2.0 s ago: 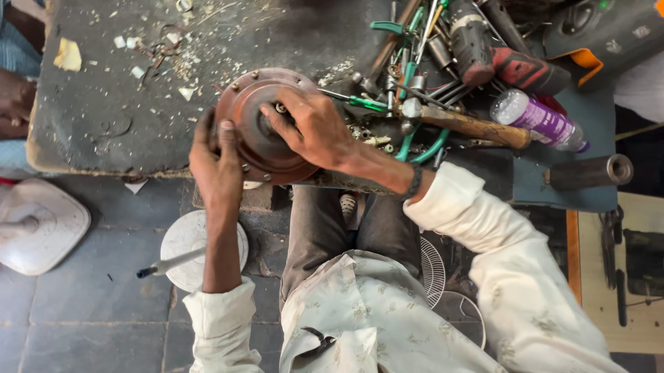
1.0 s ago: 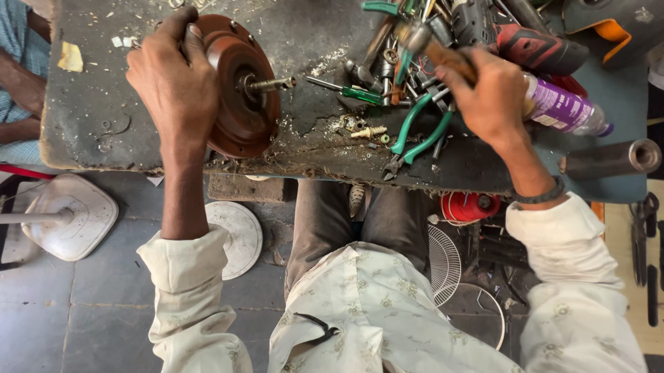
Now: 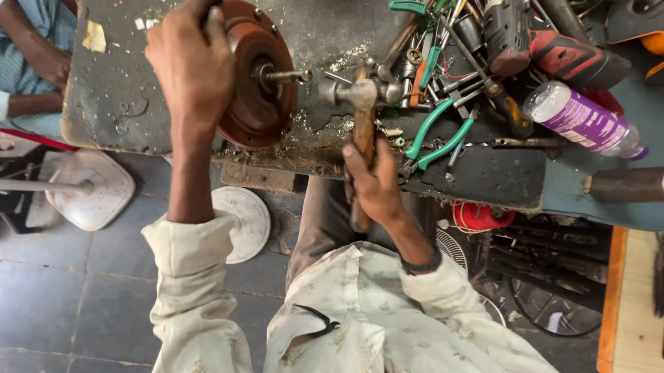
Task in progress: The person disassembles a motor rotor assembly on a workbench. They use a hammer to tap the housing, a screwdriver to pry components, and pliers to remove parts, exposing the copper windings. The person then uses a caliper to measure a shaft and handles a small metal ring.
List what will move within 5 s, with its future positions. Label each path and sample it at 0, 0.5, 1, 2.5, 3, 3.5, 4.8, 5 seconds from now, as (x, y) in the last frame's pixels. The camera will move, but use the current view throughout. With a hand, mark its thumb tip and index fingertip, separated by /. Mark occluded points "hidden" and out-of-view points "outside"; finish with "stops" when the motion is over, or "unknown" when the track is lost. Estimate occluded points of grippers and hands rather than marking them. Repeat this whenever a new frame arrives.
reddish-brown motor housing with shaft: (255, 75) (248, 80) (239, 78) (256, 74) (267, 90) (272, 93) (266, 100) (265, 102)
wooden-handled ball-peen hammer: (363, 130) (352, 144) (407, 63) (430, 120) (399, 112) (405, 108) (436, 130) (434, 130)
left hand: (212, 15)/(219, 3) (202, 15)/(204, 8) (194, 26)/(195, 11) (213, 32)/(226, 51) (235, 44)/(247, 53) (249, 59)/(249, 48) (265, 89)/(251, 85) (276, 98)/(246, 89)
right hand: (345, 147)/(348, 144) (340, 154)/(347, 148) (403, 80)/(419, 49) (400, 134)/(403, 127) (383, 118)/(385, 112) (386, 122)/(387, 114) (416, 139)/(420, 129) (413, 140)/(418, 132)

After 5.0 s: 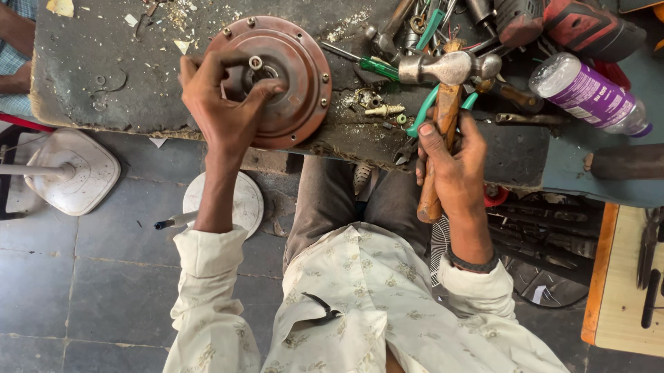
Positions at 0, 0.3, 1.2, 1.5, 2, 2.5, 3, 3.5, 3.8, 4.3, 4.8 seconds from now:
reddish-brown motor housing with shaft: (268, 82) (273, 81) (271, 82) (271, 81) (254, 46) (258, 45) (262, 55) (244, 69) (257, 70) (252, 67) (260, 65)
wooden-handled ball-peen hammer: (446, 114) (468, 111) (488, 123) (441, 135) (444, 132) (357, 140) (377, 134) (418, 139) (370, 138) (389, 138) (358, 160)
left hand: (280, 78)/(248, 66) (276, 86)/(239, 43) (283, 73)/(241, 18) (273, 57)/(250, 30) (257, 61)/outside (255, 63)/(249, 3) (268, 87)/(245, 11) (205, 30)/outside (221, 21)/outside (213, 15)/outside (221, 7)/outside
right hand: (421, 125)/(426, 118) (446, 127)/(460, 104) (461, 143)/(475, 121) (420, 151)/(431, 141) (418, 148)/(425, 130) (336, 148)/(350, 133) (360, 145)/(376, 125) (393, 146)/(400, 130) (353, 146)/(360, 133) (374, 148)/(380, 137) (344, 163)/(350, 148)

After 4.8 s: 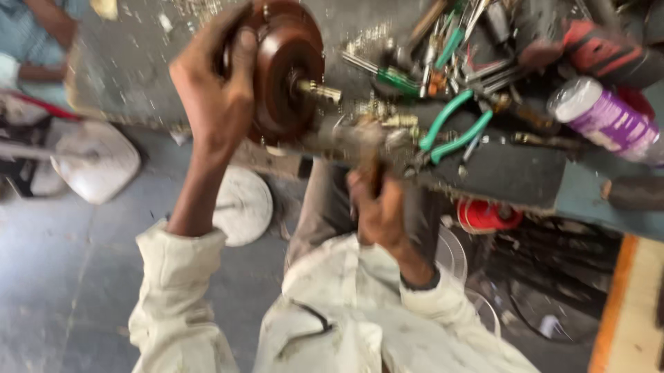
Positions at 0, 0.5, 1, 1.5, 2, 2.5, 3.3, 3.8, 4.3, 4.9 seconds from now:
wooden-handled ball-peen hammer: (369, 171) (363, 187) (383, 159) (557, 187) (548, 165) (443, 158) (544, 186) (569, 188) (554, 180) (574, 192)
left hand: (248, 17)/outside (224, 14)/(237, 4) (239, 29)/(252, 16) (235, 24)/(254, 13) (226, 25)/(252, 13) (210, 28)/(236, 36) (219, 13)/(251, 15) (216, 16)/(243, 12) (215, 20)/(244, 17) (213, 12)/(242, 5)
right hand: (355, 173)/(363, 159) (353, 180)/(356, 177) (360, 163)/(365, 177) (536, 181)/(511, 173) (493, 161)/(485, 151) (417, 171)/(421, 165) (483, 165)/(456, 154) (523, 182)/(505, 166) (514, 185)/(513, 156) (519, 179)/(505, 163)

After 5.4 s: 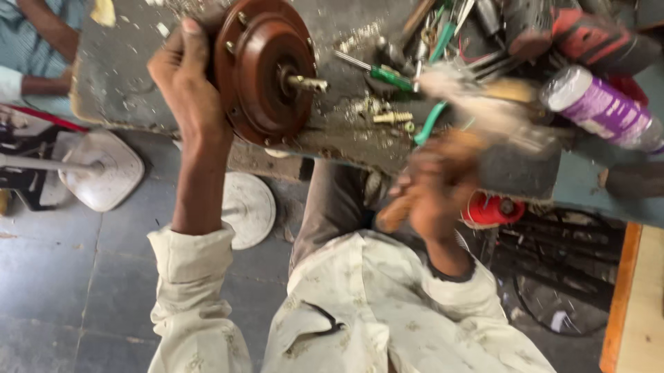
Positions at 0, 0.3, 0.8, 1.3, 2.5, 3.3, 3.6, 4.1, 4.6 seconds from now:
reddish-brown motor housing with shaft: (266, 73) (270, 78) (270, 82) (264, 73) (272, 77) (266, 84) (272, 81) (282, 79) (276, 74)
wooden-handled ball-peen hammer: (459, 145) (376, 153) (518, 177) (545, 166) (420, 149) (416, 115) (414, 156) (373, 172) (375, 159)
left hand: (186, 29)/(219, 19) (199, 26)/(225, 18) (199, 29)/(227, 23) (191, 19)/(221, 13) (205, 24)/(232, 16) (249, 49)/(251, 33) (241, 32)/(253, 25) (250, 24)/(250, 36) (247, 18)/(250, 18)
right hand: (429, 164)/(435, 149) (354, 162)/(355, 168) (440, 148)/(421, 149) (490, 165)/(483, 152) (393, 152)/(389, 151) (401, 139)/(422, 117) (390, 177)/(396, 149) (356, 177)/(371, 150) (357, 169)/(373, 154)

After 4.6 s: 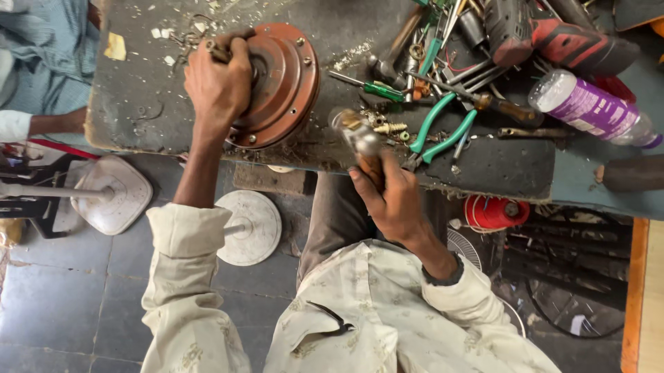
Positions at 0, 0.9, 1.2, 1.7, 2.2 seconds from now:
wooden-handled ball-peen hammer: (367, 161) (494, 91) (477, 59) (503, 72) (503, 72)
screwdriver with dark amber handle: (482, 100) (482, 100) (482, 100) (469, 94) (389, 101)
left hand: (239, 35)/(242, 36) (247, 42)/(249, 49) (255, 38)/(241, 49) (257, 35)/(244, 41) (261, 37)/(253, 46)
right hand: (351, 172)/(366, 157) (472, 105)/(498, 83) (479, 81)/(493, 56) (511, 113)/(507, 91) (469, 135)/(480, 106)

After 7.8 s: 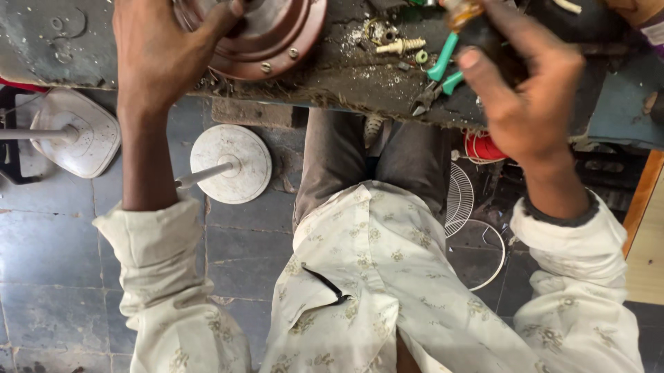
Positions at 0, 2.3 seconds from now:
reddish-brown motor housing with shaft: (252, 23) outside
left hand: (222, 10)/(199, 1) outside

